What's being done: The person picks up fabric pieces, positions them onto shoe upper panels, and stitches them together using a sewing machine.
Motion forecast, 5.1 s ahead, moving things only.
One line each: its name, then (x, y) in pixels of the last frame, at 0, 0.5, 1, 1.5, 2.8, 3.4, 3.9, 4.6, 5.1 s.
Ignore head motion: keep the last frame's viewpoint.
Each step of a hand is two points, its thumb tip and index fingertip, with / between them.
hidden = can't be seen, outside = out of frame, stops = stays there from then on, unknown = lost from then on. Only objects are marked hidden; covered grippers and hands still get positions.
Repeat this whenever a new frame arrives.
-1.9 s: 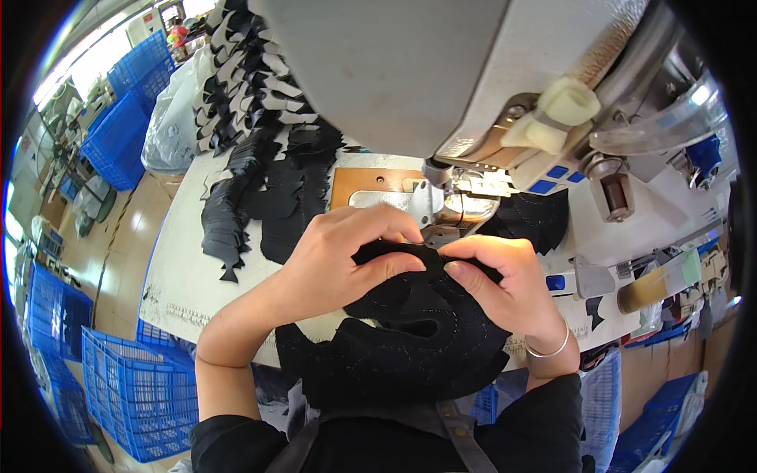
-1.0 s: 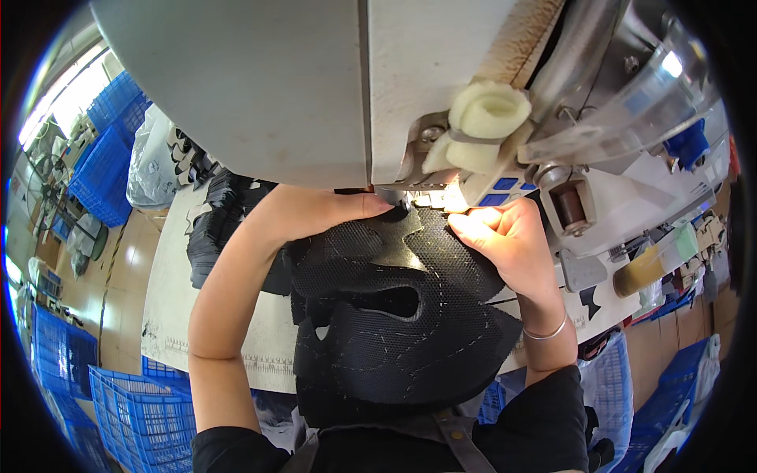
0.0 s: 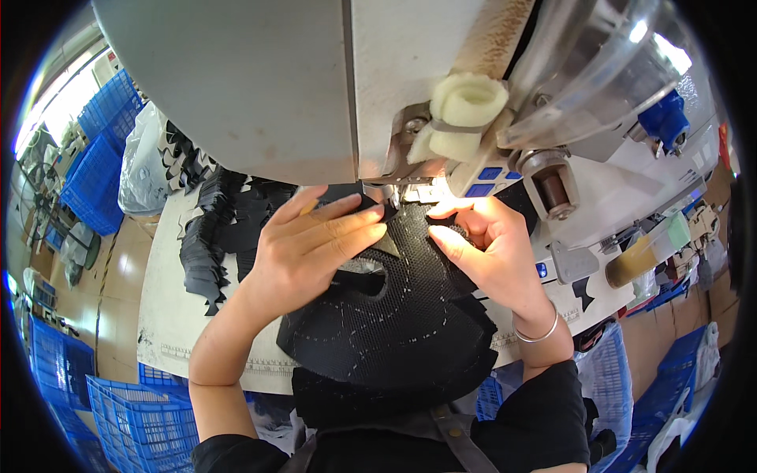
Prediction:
black mesh shoe upper panel: (402, 290) (384, 287) (375, 282) (405, 282) (395, 258) (472, 220) (461, 238) (413, 275) (418, 250)
black fishtail-shaped fabric piece: (376, 234) (360, 198) (354, 243) (378, 235) (376, 211) (399, 219) (382, 215) hidden hidden
left hand: (350, 244)/(372, 225) (359, 252)/(379, 227) (358, 288)/(355, 213) (376, 300)/(354, 225) (371, 282)/(352, 219) (378, 263)/(387, 237) (351, 239)/(366, 226) (374, 239)/(390, 215) (379, 243)/(394, 218)
right hand: (436, 237)/(433, 220) (419, 264)/(419, 238) (454, 238)/(436, 226) (462, 221)/(443, 216) (454, 222)/(433, 209) (419, 243)/(419, 224) (394, 254)/(395, 229) (454, 312)/(418, 275) (410, 285)/(414, 283)

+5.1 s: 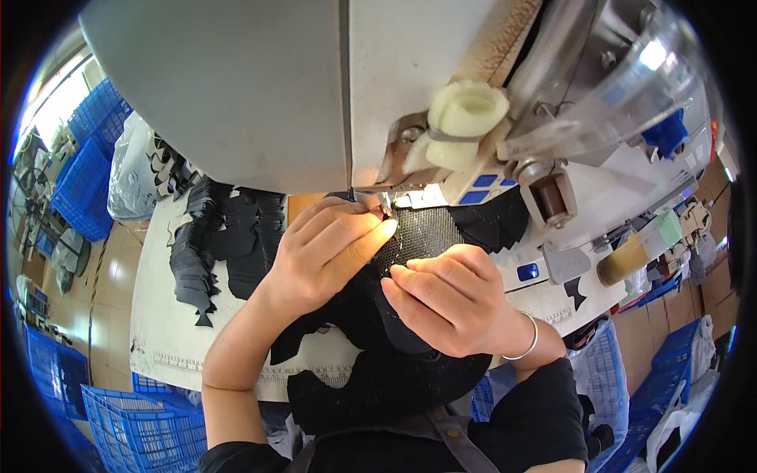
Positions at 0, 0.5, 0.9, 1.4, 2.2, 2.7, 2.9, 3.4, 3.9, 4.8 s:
black mesh shoe upper panel: (408, 254) (393, 270) (377, 279) (363, 259) (370, 263) (419, 243) (424, 240) (413, 243) (384, 259) (360, 286)
long black fabric overlay piece: hidden hidden hidden (253, 261) (278, 250) (373, 267) (375, 258) (366, 274) (365, 287) (395, 274)
left hand: (369, 248)/(384, 223) (358, 233)/(364, 216) (355, 257)/(360, 243) (241, 264)/(241, 215) (270, 252)/(261, 237) (365, 286)/(377, 267) (367, 286)/(380, 266) (375, 245)/(355, 222) (387, 233)/(367, 246) (390, 236)/(385, 231)
right hand: (401, 289)/(405, 287) (408, 281)/(400, 255) (417, 276)/(408, 269) (416, 256)/(409, 247) (412, 331)/(401, 318) (381, 318)/(378, 305) (380, 316)/(377, 308) (398, 292)/(397, 325) (401, 289)/(381, 322) (426, 247)/(428, 280)

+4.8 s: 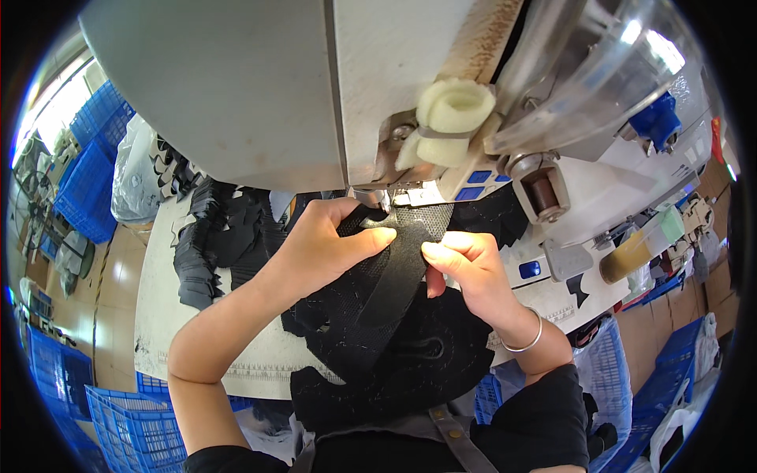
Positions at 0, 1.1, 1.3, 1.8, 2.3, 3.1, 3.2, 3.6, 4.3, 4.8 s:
black mesh shoe upper panel: (361, 284) (362, 217) (373, 214) (379, 210) (343, 200) (355, 190) (355, 191) hidden hidden hidden
black mesh shoe upper panel: (420, 349) (420, 349) (420, 349) (420, 349) (420, 349) (420, 349) (420, 349) (420, 349) (391, 343) (367, 345)
long black fabric overlay piece: (396, 272) (383, 223) (381, 220) (374, 213) hidden hidden hidden hidden hidden hidden
left hand: (391, 234)/(386, 229) (366, 260)/(383, 238) (356, 240)/(367, 232) (338, 219)/(351, 212) (355, 238)/(368, 223) (349, 224)/(358, 219) (350, 224)/(359, 219) (334, 207)/(348, 198) (212, 310)/(204, 289) (203, 327)/(192, 309)
right hand: (426, 245)/(429, 278) (442, 254)/(434, 230) (435, 251)/(423, 235) (416, 241)/(404, 226) (471, 209)/(468, 192) (438, 185)/(440, 158) (439, 187)/(440, 154) (487, 134)/(491, 116) (433, 330)/(426, 285) (443, 337)/(434, 276)

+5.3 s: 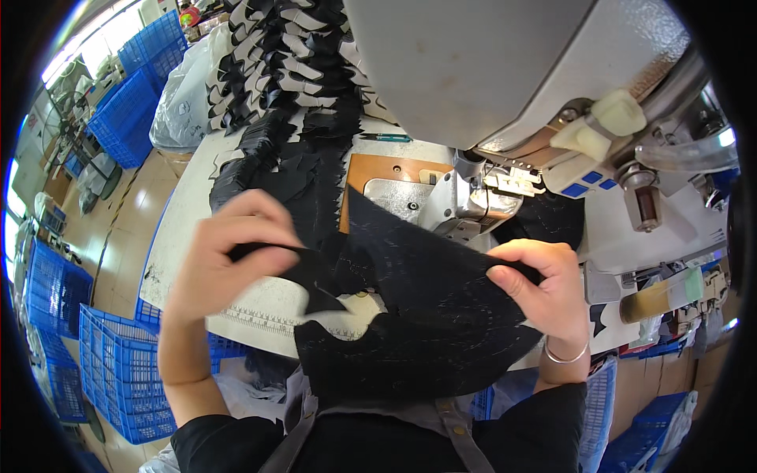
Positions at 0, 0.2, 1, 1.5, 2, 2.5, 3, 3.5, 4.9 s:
black mesh shoe upper panel: (444, 296) (449, 307) (466, 283) (459, 279) (455, 271) (454, 262) (435, 256) (445, 262) (475, 231)
black fishtail-shaped fabric piece: (302, 270) (399, 255) (478, 214) (476, 203) (477, 205) (476, 186) (455, 205) (460, 207) (486, 176)
left hand: (288, 270)/(287, 255) (407, 269)/(399, 256) (444, 187)/(441, 168) (440, 177)/(443, 155) (401, 229)/(447, 210) (410, 208)/(434, 194) (413, 245)/(430, 190) (409, 281)/(427, 202) (445, 263)/(460, 217)
right hand: (485, 277)/(488, 263) (478, 278)/(475, 264) (498, 206)/(504, 234) (496, 205)/(494, 225) (489, 229)/(488, 208) (492, 228)/(501, 209) (509, 233)/(502, 214) (515, 233)/(503, 220) (502, 223)/(498, 201)

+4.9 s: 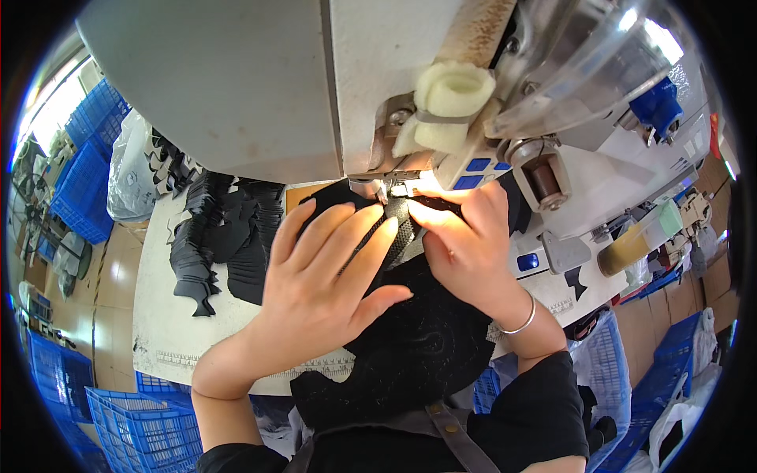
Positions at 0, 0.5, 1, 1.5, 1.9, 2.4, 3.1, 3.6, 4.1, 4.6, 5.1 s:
black mesh shoe upper panel: (396, 242) (453, 213) (448, 228) (395, 271) (404, 255) (386, 259) (363, 263) (359, 256) (389, 249) (427, 229) (416, 236)
black fishtail-shaped fabric piece: (361, 199) (386, 209) (382, 211) hidden hidden hidden hidden hidden hidden hidden hidden
long black fabric overlay piece: hidden hidden hidden hidden (246, 263) (246, 263) (251, 259) (253, 258) (314, 268) (377, 262) (365, 269)
left hand: (380, 279)/(379, 232) (353, 254)/(374, 218) (341, 234)/(363, 210) (364, 238)/(376, 213) (370, 237)/(382, 212) (357, 229)/(375, 209) (305, 215)/(313, 197) (242, 254)/(232, 218) (319, 276)/(327, 250) (370, 263)/(383, 244) (374, 250)/(350, 195)
right hand: (433, 223)/(418, 205) (404, 246)/(404, 230) (387, 255)/(388, 229) (423, 292)/(395, 259) (409, 275)/(410, 275) (404, 267)/(404, 262) (409, 252)/(405, 249) (421, 238)/(417, 228) (396, 328)/(388, 308) (388, 294)/(388, 294) (402, 275)/(402, 300)

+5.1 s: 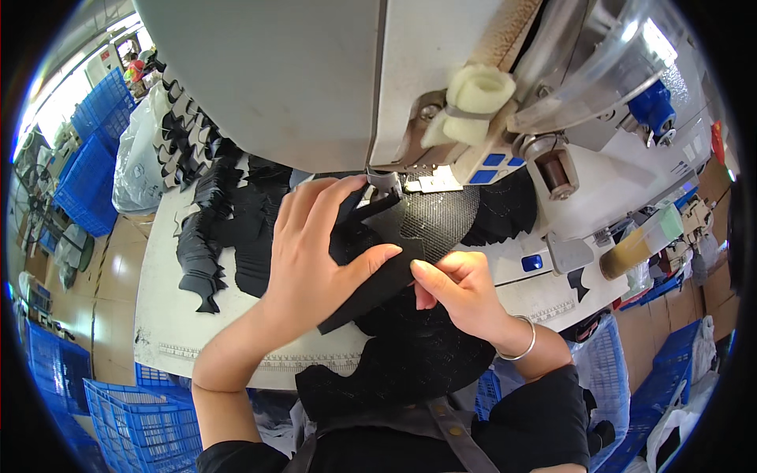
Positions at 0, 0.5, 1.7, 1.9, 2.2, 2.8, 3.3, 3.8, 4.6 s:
black mesh shoe upper panel: (426, 231) (397, 244) (354, 269) (357, 262) (357, 211) (373, 201) (414, 215) (344, 216) hidden
long black fabric overlay piece: (378, 260) (377, 272) (404, 243) (399, 236) (411, 207) (393, 203) (389, 199) (378, 203) hidden
left hand: (385, 244)/(362, 190) (393, 216)/(369, 236) (390, 203)/(386, 202) (369, 197)/(355, 186) (394, 266)/(401, 241) (371, 233)/(386, 222) (352, 208)/(369, 209) (370, 244)/(387, 225) (306, 176)/(315, 166)
right hand: (411, 269)/(410, 294) (412, 273)/(404, 307) (430, 217)/(432, 252) (426, 220)/(429, 253) (423, 220)/(421, 254) (452, 228)/(444, 209) (438, 247)/(430, 231) (455, 232)/(452, 213) (474, 162)/(476, 147)

